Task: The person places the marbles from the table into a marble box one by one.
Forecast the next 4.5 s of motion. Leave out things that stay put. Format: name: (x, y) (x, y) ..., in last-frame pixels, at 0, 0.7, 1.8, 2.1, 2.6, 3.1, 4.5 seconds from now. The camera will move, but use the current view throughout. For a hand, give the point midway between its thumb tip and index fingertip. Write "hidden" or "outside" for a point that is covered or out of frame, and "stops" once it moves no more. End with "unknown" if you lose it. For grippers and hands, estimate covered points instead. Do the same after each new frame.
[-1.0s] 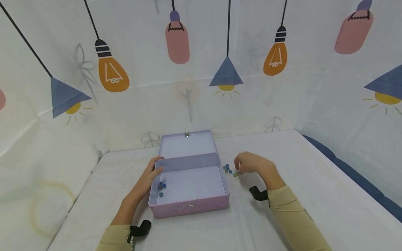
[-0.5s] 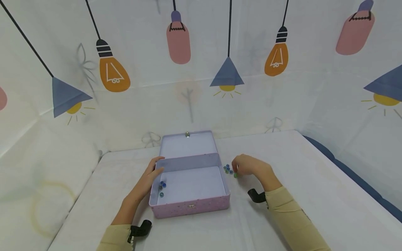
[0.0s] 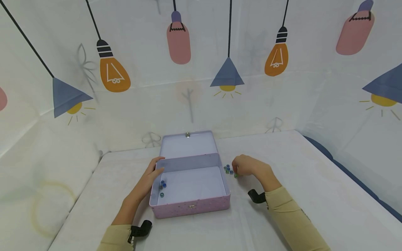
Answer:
brownish glass marble: (237, 173) (237, 167) (225, 160) (221, 160) (209, 169) hidden (200, 184)
right hand: (239, 175) (240, 168) (225, 163) (220, 163) (209, 172) (203, 183) (202, 189)

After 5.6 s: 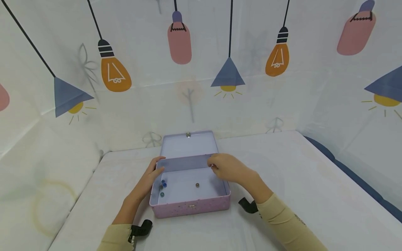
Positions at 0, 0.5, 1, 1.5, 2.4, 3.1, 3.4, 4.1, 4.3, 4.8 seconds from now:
blue glass marble: hidden hidden hidden hidden hidden (229, 169) (230, 167) (226, 160) (224, 160) (218, 159)
right hand: (212, 170) (216, 163) (225, 164) (228, 174) (229, 175) (232, 173) (233, 171) (226, 163) (224, 162) (217, 162)

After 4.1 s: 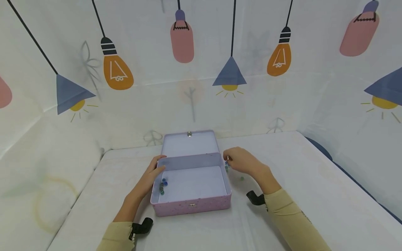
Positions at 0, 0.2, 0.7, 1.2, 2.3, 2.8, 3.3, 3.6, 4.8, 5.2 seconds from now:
blue glass marble: (227, 160) (226, 159) (219, 158) (206, 169) hidden hidden (162, 196) stops
right hand: (228, 162) (225, 162) (218, 162) (206, 172) (207, 187) (207, 187) (202, 185) (204, 179) (216, 164) (219, 160)

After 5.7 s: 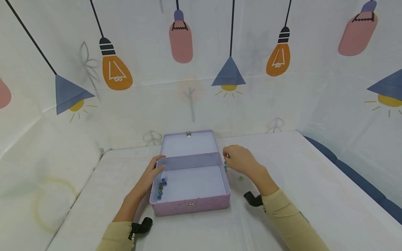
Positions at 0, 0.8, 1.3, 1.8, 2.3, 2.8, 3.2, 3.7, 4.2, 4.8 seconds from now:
blue glass marble: hidden (229, 164) (229, 164) (228, 165) (228, 161) (225, 155) (220, 155) (216, 159) (209, 167) (199, 182)
right hand: (226, 159) (230, 165) (230, 166) (230, 168) (230, 163) (224, 158) (219, 159) (216, 163) (209, 170) (201, 185)

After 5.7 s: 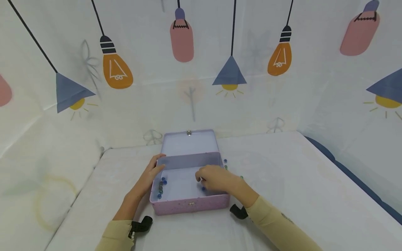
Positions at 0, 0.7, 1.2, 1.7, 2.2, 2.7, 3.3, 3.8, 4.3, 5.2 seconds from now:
blue glass marble: (225, 160) (225, 160) (225, 160) (225, 160) (225, 160) (227, 160) (229, 154) (225, 150) (214, 156) (199, 179)
right hand: (200, 185) (208, 160) (220, 148) (225, 151) (226, 160) (228, 163) (230, 158) (225, 153) (212, 160) (198, 183)

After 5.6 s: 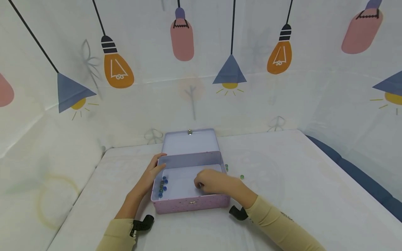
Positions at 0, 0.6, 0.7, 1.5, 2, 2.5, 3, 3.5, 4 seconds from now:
blue glass marble: (200, 185) (198, 186) (166, 176) stops
green glass marble: (227, 167) (227, 167) (227, 167) (227, 167) (227, 167) (227, 167) (227, 165) (227, 164) (228, 156)
right hand: (200, 190) (199, 188) (199, 187) (217, 158) (226, 159) (227, 165) (227, 166) (228, 165) (229, 158)

